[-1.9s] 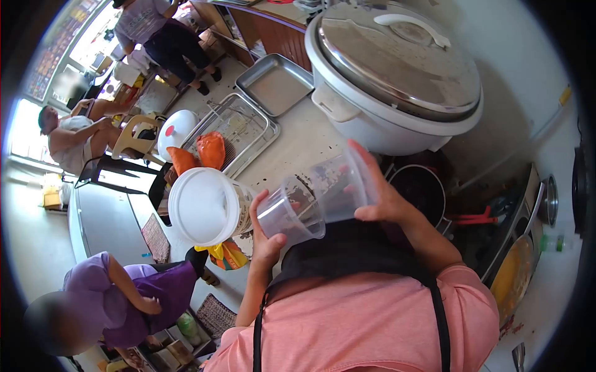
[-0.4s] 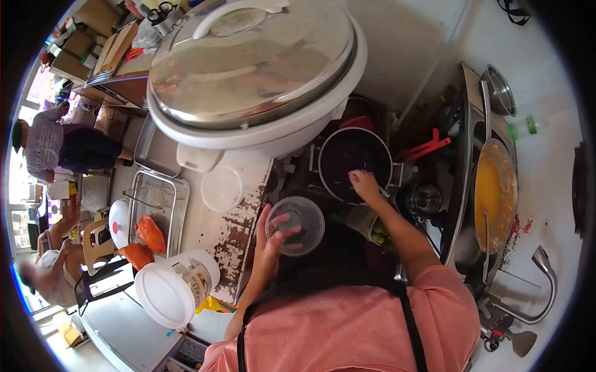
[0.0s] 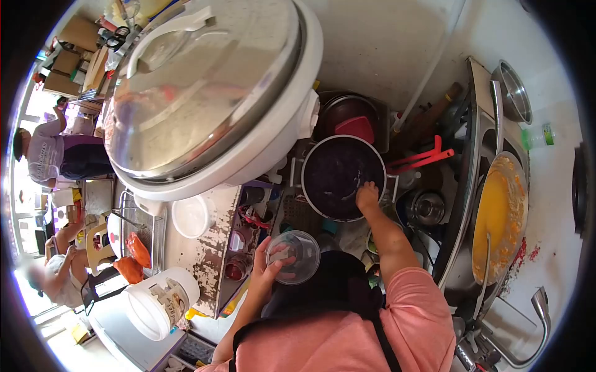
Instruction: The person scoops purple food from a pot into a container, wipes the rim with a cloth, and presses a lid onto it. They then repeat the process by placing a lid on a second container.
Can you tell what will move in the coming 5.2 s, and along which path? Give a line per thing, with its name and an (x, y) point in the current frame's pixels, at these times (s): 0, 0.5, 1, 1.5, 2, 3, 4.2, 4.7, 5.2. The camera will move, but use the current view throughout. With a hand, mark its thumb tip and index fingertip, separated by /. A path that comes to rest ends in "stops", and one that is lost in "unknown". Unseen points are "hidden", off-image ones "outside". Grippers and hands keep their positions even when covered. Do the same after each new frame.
clear plastic container: (292, 258) (307, 230) (306, 198) (307, 202) (307, 202) (306, 203) (314, 180) (320, 185) (327, 189)
long metal serving spoon: (359, 181) (362, 180) (362, 177) (360, 175) (355, 183) (358, 176) (366, 186) (378, 180) (381, 182)
left hand: (280, 261)/(270, 238) (305, 229)/(289, 212) (305, 194)/(296, 180) (306, 198)/(297, 181) (307, 199)/(299, 183) (304, 199)/(297, 183) (303, 173)/(308, 169) (310, 178)/(316, 171) (317, 180)/(323, 173)
right hand: (360, 194)/(362, 191) (373, 187)/(375, 186) (363, 193)/(360, 186) (361, 189)/(361, 183) (346, 200)/(344, 194) (363, 181)/(363, 176) (374, 199)/(373, 192) (381, 189)/(381, 181) (384, 185)/(384, 183)

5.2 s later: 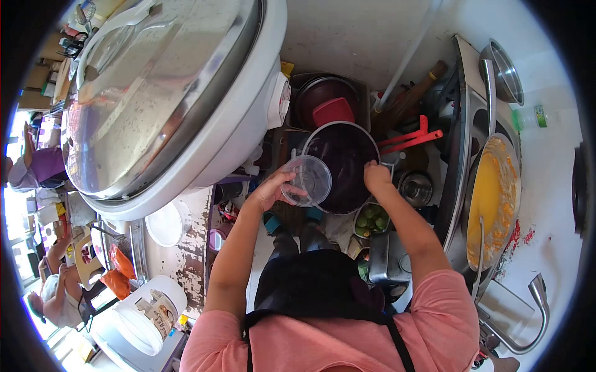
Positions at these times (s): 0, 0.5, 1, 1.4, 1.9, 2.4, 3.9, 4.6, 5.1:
clear plastic container: (305, 181) (311, 192) (315, 205) (287, 172) (295, 162) (320, 156) (323, 157) (319, 155) (317, 156)
long metal serving spoon: (365, 167) (355, 203) (336, 195) (329, 178) (346, 177) (355, 173) (350, 181) (347, 178) (346, 177)
left hand: (293, 173)/(300, 163) (302, 184)/(305, 175) (308, 198)/(310, 186) (276, 168)/(277, 162) (285, 159)/(272, 153) (307, 148)/(311, 146) (304, 154)/(304, 147) (299, 151)/(300, 145) (298, 153)/(297, 146)
right hand: (368, 170)/(368, 168) (360, 209)/(357, 206) (342, 202)/(338, 196) (348, 197)/(342, 190) (370, 208)/(365, 199) (381, 225)/(383, 207) (378, 232)/(378, 214) (376, 228)/(375, 210) (374, 227)/(374, 208)

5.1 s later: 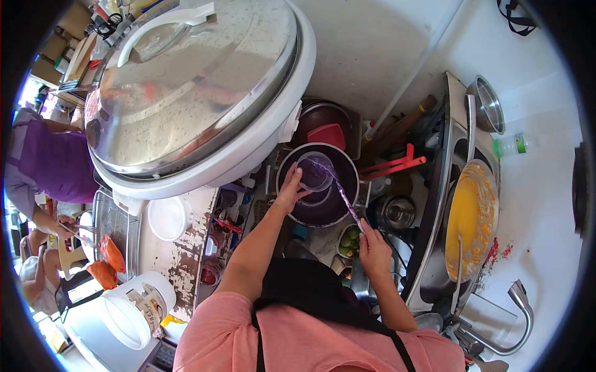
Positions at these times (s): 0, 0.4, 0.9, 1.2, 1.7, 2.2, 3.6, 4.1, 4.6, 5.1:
clear plastic container: (314, 173) (312, 173) (309, 171) (309, 171) (308, 175) (299, 173) (275, 196) (280, 198) (288, 200) (285, 200)
long metal serving spoon: (340, 191) (339, 191) (337, 189) (338, 190) (341, 191) (348, 196) (339, 195) (333, 203) (351, 196) (349, 196)
left hand: (298, 168)/(296, 163) (297, 168)/(295, 162) (294, 167)/(292, 162) (295, 168)/(293, 163) (295, 168)/(293, 163) (283, 172)/(282, 166) (262, 186)/(271, 188) (268, 187)/(274, 185) (277, 189)/(281, 183) (275, 190)/(280, 183)
right hand: (362, 235)/(363, 219) (361, 234)/(362, 217) (359, 232)/(360, 216) (360, 232)/(361, 217) (364, 232)/(363, 221) (367, 229)/(362, 224) (347, 203)/(347, 194) (342, 214)/(339, 204) (356, 200)/(357, 197) (359, 201)/(354, 197)

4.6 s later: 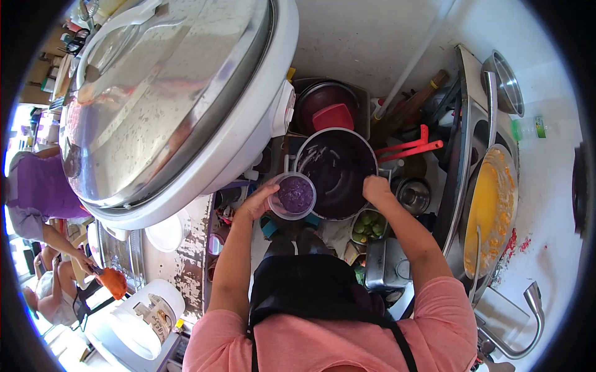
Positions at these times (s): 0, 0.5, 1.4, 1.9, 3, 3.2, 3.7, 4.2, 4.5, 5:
clear plastic container: (292, 196) (288, 196) (279, 190) (285, 195) (285, 194) (279, 188) (295, 167) (332, 168) (336, 167) (330, 165)
long metal serving spoon: (361, 184) (359, 185) (345, 188) (365, 174) (333, 186) (329, 182) (360, 190) (376, 189) (372, 189) (364, 190)
left hand: (277, 185)/(283, 177) (276, 187)/(282, 177) (264, 182)/(272, 178) (273, 186)/(279, 178) (273, 187)/(278, 180) (265, 182)/(268, 178) (282, 169)/(276, 160) (320, 164)/(318, 159) (319, 164)/(320, 158) (314, 163)/(314, 156)
right hand: (367, 189)/(369, 185) (370, 192)/(365, 186) (352, 194)/(351, 191) (372, 179)/(373, 179) (350, 200)/(343, 193) (355, 204)/(347, 196) (387, 227)/(381, 217) (402, 241)/(401, 226) (399, 243)/(401, 226) (395, 242)/(395, 225)

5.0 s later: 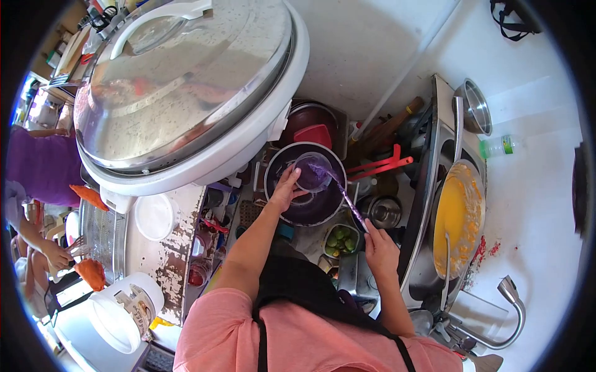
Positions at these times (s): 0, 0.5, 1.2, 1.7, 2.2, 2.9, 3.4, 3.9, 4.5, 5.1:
clear plastic container: (312, 173) (312, 169) (309, 168) (306, 167) (303, 165) (302, 163) (307, 165) (302, 164) (311, 164) (297, 163)
left hand: (299, 170)/(297, 166) (296, 165)/(296, 162) (294, 166)/(294, 162) (292, 164)/(291, 160) (288, 163)/(287, 159) (289, 164)/(287, 159) (290, 165)/(284, 160) (284, 164)/(282, 158) (285, 165)/(280, 161) (285, 161)/(285, 157)
right hand: (370, 238)/(370, 222) (368, 232)/(369, 216) (362, 233)/(362, 217) (362, 230)/(363, 214) (361, 229)/(361, 214) (359, 230)/(359, 215) (357, 229)/(357, 214) (356, 228)/(356, 215) (357, 217)/(357, 205) (365, 226)/(357, 218)

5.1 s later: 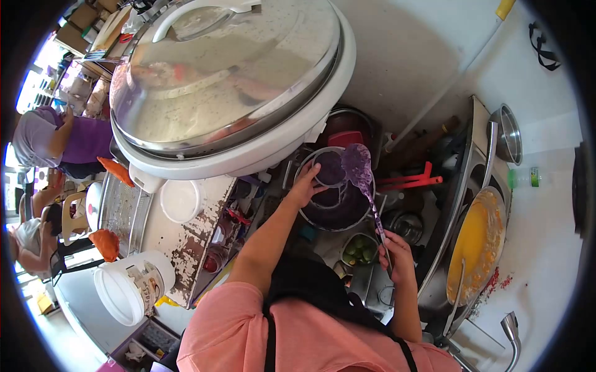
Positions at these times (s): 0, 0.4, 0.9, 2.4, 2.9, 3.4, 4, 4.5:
clear plastic container: (330, 167) (331, 161) (326, 152) (302, 164) (298, 166) (310, 167) (343, 173) (344, 172)
long metal serving spoon: (371, 200) (387, 207) (370, 211) (331, 202) (339, 200) (364, 205) (375, 200) (376, 203)
left hand: (318, 164)/(318, 160) (316, 157)/(318, 156) (307, 145)/(316, 149) (286, 160)/(295, 161) (282, 163)/(288, 161) (297, 163)/(298, 161) (330, 168)/(330, 165) (330, 167)/(330, 163)
right hand: (387, 240)/(380, 231) (400, 243)/(396, 236) (386, 243)/(386, 235) (333, 210)/(333, 206) (355, 221)/(351, 216) (382, 239)/(378, 231) (393, 249)/(396, 234) (396, 249)/(398, 234)

